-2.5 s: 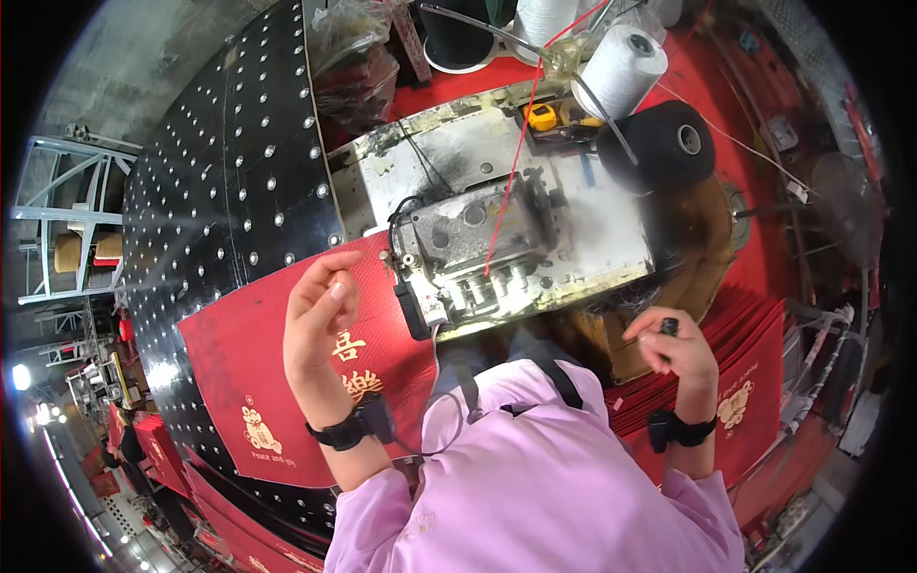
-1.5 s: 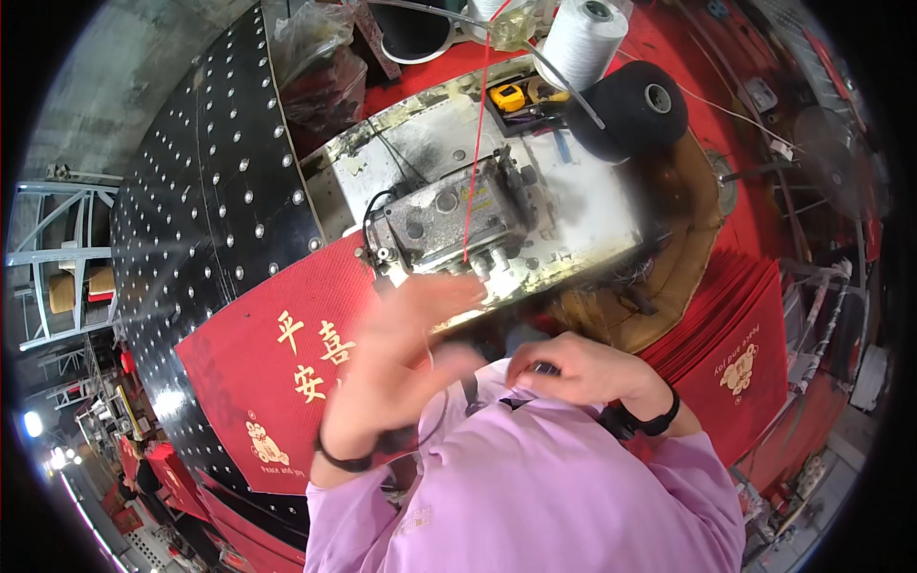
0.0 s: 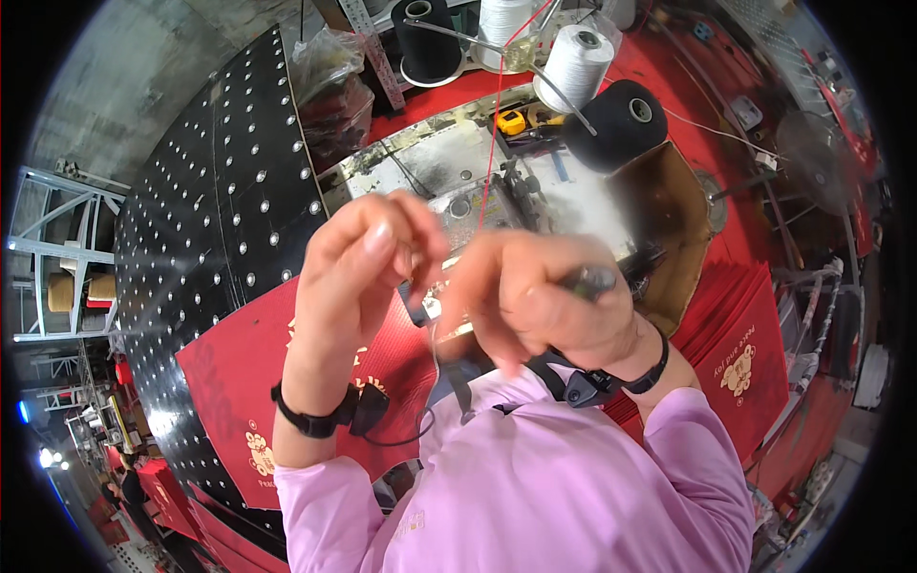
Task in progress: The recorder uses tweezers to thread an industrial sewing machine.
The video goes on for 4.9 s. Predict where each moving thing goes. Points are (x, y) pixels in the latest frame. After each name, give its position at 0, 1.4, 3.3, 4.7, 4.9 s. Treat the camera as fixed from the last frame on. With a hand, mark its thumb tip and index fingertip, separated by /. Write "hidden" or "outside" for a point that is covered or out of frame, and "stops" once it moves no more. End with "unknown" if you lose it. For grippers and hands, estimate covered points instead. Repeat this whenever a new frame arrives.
black thread snips: (586, 282) (492, 328) (565, 314) (486, 256) (484, 258)
left hand: (362, 224)/(386, 274) (449, 371)/(465, 365) (312, 233)/(312, 211) (425, 262)/(426, 259) (431, 264)/(436, 259)
right hand: (517, 290)/(527, 332) (454, 355)/(455, 350) (541, 309)/(538, 308) (444, 264)/(443, 259) (445, 265)/(444, 259)

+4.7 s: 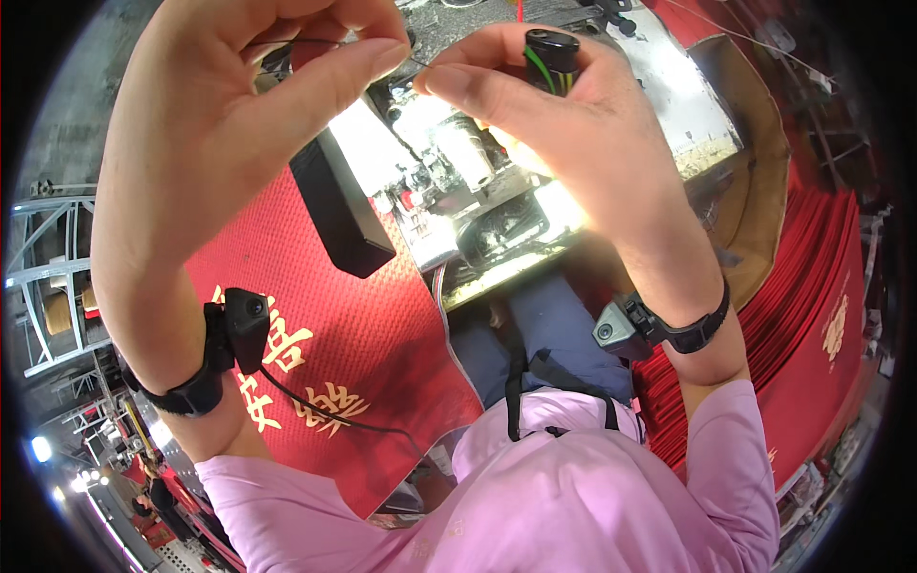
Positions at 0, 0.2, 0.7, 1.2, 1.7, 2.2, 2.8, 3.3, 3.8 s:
black thread snips: (552, 57) (548, 59) (618, 97) (615, 141) (593, 153) (452, 146) (440, 127) (527, 177) (571, 178)
thin dark sewing thread: (322, 42) (342, 47) (341, 72) (352, 65) (359, 67) (360, 63) (371, 61) (441, 128) hidden
left hand: (360, 69)/(361, 58) (381, 74)/(397, 57) (353, 86)/(353, 71) (363, 79)/(358, 69) (363, 84)/(360, 70) (415, 84)/(413, 65) (362, 85)/(364, 71) (399, 132)/(440, 116) (362, 102)/(362, 95)
right hand: (430, 85)/(430, 88) (433, 84)/(432, 83) (522, 98)/(510, 98) (533, 142)/(523, 131) (524, 143)/(511, 125) (450, 145)/(452, 122) (430, 127)/(435, 113) (476, 145)/(482, 135) (526, 191)/(535, 175)

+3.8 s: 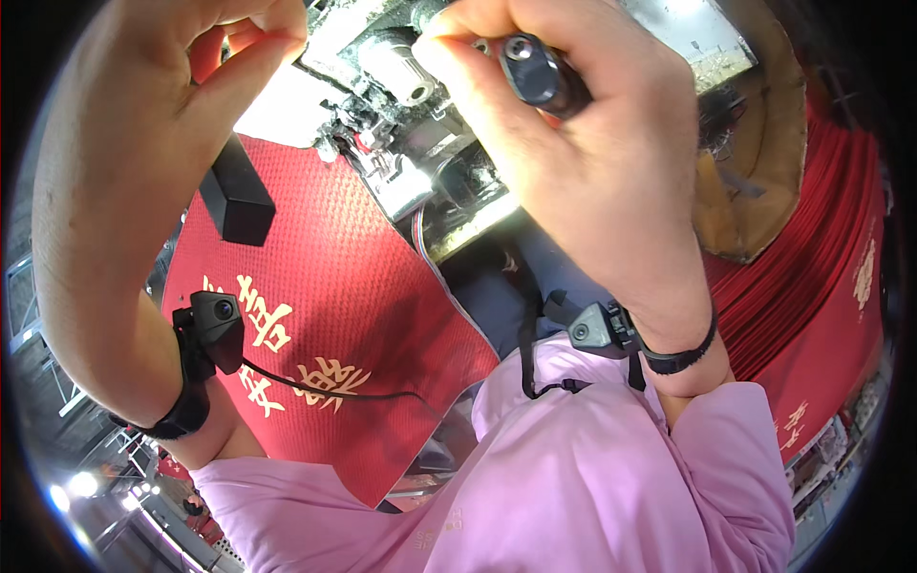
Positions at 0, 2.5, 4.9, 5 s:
black thread snips: (540, 74) (614, 163) (650, 193) (658, 195)
right hand: (483, 101)/(487, 77) (548, 144)/(545, 125) (577, 166)/(578, 143) (588, 163)/(585, 147)

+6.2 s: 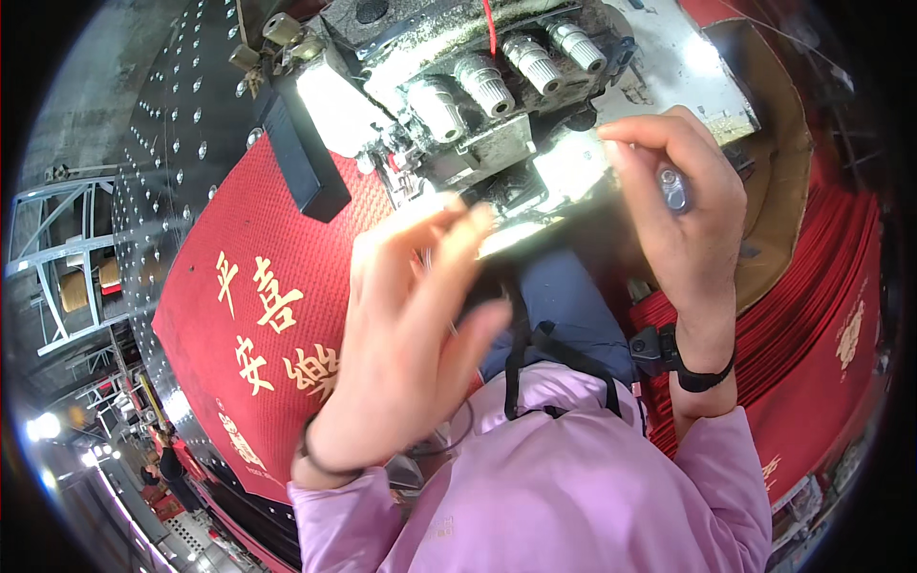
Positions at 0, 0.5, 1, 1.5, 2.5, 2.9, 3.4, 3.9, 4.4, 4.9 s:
black thread snips: (673, 189) hidden hidden hidden (714, 294) (733, 245) (748, 159) (798, 217) (626, 389) (646, 344)
metal tweezers: hidden hidden hidden hidden (589, 311) (597, 304) (500, 273) (528, 300) (573, 382) (581, 311)
left hand: (479, 309)/(471, 233) (494, 186)/(413, 123) (406, 236)/(386, 205) (414, 264)/(409, 242) (533, 337)/(528, 322) (524, 326)/(516, 314) (447, 317)/(457, 311) (466, 342)/(472, 338) (551, 400)/(543, 390) (326, 21)/(329, 7)
right hand: (611, 149)/(614, 134) (703, 136)/(701, 125) outside outside (662, 276)/(632, 279) (678, 220)/(647, 231) (707, 128)/(680, 129) (776, 178)/(773, 158) (577, 391)/(573, 360) (604, 340)/(601, 314)

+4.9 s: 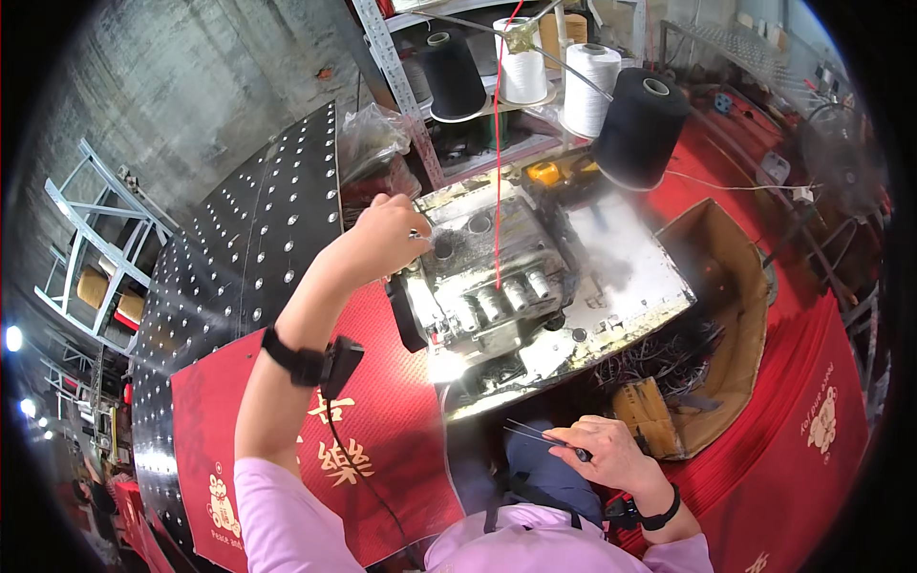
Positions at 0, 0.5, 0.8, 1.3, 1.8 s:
black thread snips: (583, 454) (589, 451) (594, 447) (598, 442) (602, 362)
metal tweezers: (537, 434) (544, 428) (547, 425) (555, 422) hidden
left hand: (421, 246)/(422, 235) (417, 252)/(412, 245) (419, 246)/(406, 246) (417, 269)/(403, 275) (408, 250)/(415, 251)
right hand: (553, 453)/(550, 436) (561, 448)/(559, 432) (565, 445)/(563, 428) (570, 438)/(565, 421) (559, 350)/(544, 325)

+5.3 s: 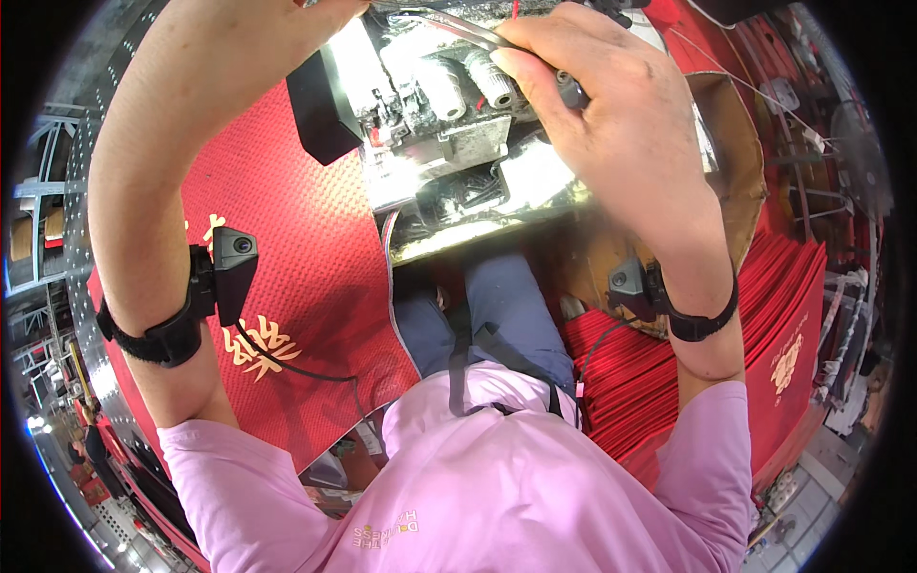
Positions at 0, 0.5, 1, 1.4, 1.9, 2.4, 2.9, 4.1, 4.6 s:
black thread snips: (570, 90) (568, 98) (549, 102) (568, 118) (548, 96) (568, 105) (555, 120) (632, 177) (620, 158)
metal tweezers: (470, 32) (480, 48) (459, 50) (477, 51) (456, 39) (472, 41) (469, 61) (496, 110) (513, 109)
right hand: (513, 67)/(511, 40) (511, 73)/(515, 60) (493, 78)/(490, 65) (507, 89)/(509, 73) (494, 68)/(494, 49) (514, 75)/(511, 54) (503, 91)/(501, 71) (554, 144)/(543, 119) (562, 136)/(550, 113)

